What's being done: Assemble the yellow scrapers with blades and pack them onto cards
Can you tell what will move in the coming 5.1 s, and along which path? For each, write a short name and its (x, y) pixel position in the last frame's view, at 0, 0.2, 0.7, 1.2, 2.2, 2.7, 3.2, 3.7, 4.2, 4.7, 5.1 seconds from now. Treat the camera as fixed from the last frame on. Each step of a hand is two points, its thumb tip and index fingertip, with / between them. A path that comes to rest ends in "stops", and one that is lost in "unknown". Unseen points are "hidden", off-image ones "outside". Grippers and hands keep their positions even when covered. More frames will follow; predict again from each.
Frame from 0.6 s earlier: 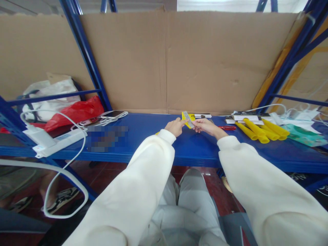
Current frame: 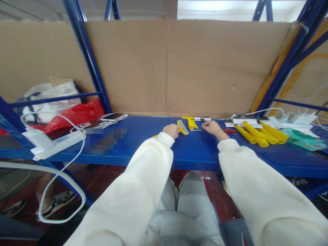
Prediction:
yellow blade clamp plate: hidden hidden hidden (193, 123) (200, 117) (197, 118) (195, 120) (188, 124) (186, 128) stops
right hand: (203, 126)/(201, 126) (197, 126)/(196, 126) (193, 125)/(190, 125) (195, 124)/(194, 123) (201, 117)/(201, 116) (197, 111)/(200, 115) (195, 119)/(196, 120) (185, 122)/(191, 122) (183, 127)/(187, 124) stops

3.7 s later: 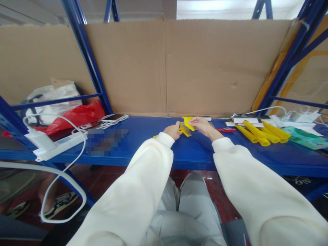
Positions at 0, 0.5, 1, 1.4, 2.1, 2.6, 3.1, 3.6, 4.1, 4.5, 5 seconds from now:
silver scraper blade: (188, 131) hidden hidden hidden (190, 124) (190, 124) (191, 127) (191, 129) (193, 131) stops
yellow blade clamp plate: (189, 124) (186, 128) (186, 128) (186, 129) (187, 128) (187, 129) (189, 131) (188, 131) (189, 131) stops
left hand: (181, 133)/(180, 126) (181, 133)/(180, 125) (181, 133)/(181, 125) (181, 132)/(182, 124) (182, 130)/(187, 125) (181, 130)/(187, 126) (183, 133)/(189, 130) stops
right hand: (185, 122)/(191, 122) (183, 127)/(187, 124) (182, 127)/(187, 124) (183, 127)/(188, 124) (183, 129)/(187, 131) (184, 131)/(187, 132) (186, 127)/(190, 128) (199, 123)/(197, 124) (209, 126)/(204, 123) (205, 125)/(201, 123) (204, 126)/(201, 124)

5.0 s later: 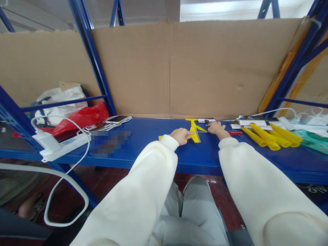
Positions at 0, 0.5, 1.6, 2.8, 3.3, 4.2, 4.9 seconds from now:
yellow scraper body with handle: (192, 136) (193, 137) (193, 136) (191, 137) (191, 136) (188, 130) (190, 125)
silver scraper blade: (198, 135) (198, 134) (198, 134) (199, 139) (198, 138) (193, 124) hidden
yellow blade clamp plate: (195, 135) (195, 135) (195, 135) (195, 138) (194, 136) (191, 129) (192, 124)
left hand: (189, 137)/(194, 133) (189, 137)/(194, 133) (189, 137)/(194, 133) (189, 138)/(194, 134) (188, 136)/(193, 133) (186, 132)/(190, 124) (184, 128)/(190, 118)

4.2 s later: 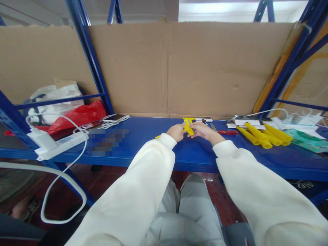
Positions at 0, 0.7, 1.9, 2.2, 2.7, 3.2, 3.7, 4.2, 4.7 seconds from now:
yellow scraper body with handle: (186, 129) (187, 124) (180, 128) (180, 128) (180, 128) (180, 128) (178, 124) (177, 122) (176, 121)
silver scraper blade: (191, 123) hidden hidden hidden hidden hidden (179, 116) stops
left hand: (184, 131)/(187, 123) (182, 127)/(187, 118) (181, 134)/(181, 132) (182, 134)/(181, 132) (181, 134)/(181, 133) (182, 134)/(181, 133) (183, 129)/(180, 127) (181, 127)/(178, 124) (181, 127)/(178, 124)
right hand: (186, 126)/(185, 126) (202, 113)/(202, 109) (210, 127)/(205, 124) (209, 127)/(205, 126) (208, 128)/(207, 126) unknown

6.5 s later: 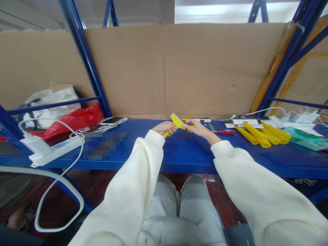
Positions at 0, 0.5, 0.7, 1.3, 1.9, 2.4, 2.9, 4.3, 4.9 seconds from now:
red-handled screwdriver: (220, 133) (220, 132) (218, 133) (206, 129) (205, 129) (204, 129) (204, 129) (202, 132) (201, 131)
left hand: (179, 130)/(177, 127) (175, 132)/(173, 130) (174, 132)/(173, 130) (172, 132)/(172, 130) (172, 132)/(174, 132) (173, 131)/(174, 132) (173, 131)/(174, 132) (171, 130)/(172, 132) (173, 129)/(172, 129)
right hand: (182, 125)/(184, 124) (215, 130)/(216, 130) (220, 133)/(216, 133) (208, 132)/(205, 132) (205, 132)/(204, 131) (205, 131)/(203, 131) (205, 131)/(203, 131) (201, 136)/(203, 134) (201, 133)/(202, 134)

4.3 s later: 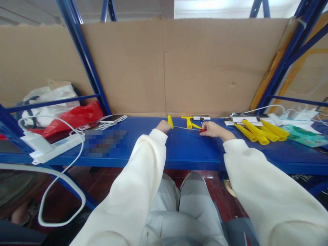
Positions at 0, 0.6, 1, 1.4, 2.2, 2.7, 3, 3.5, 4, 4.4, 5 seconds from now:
yellow scraper body with handle: (170, 123) (170, 121) (170, 122) (168, 128) stops
right hand: (201, 134)/(202, 132) (200, 131)/(201, 132) (200, 133)/(202, 131) (202, 131)/(204, 130) (204, 125)/(203, 125) (204, 123)/(203, 123) (201, 127)/(201, 126) (199, 127)/(200, 129) (200, 128)/(200, 129) stops

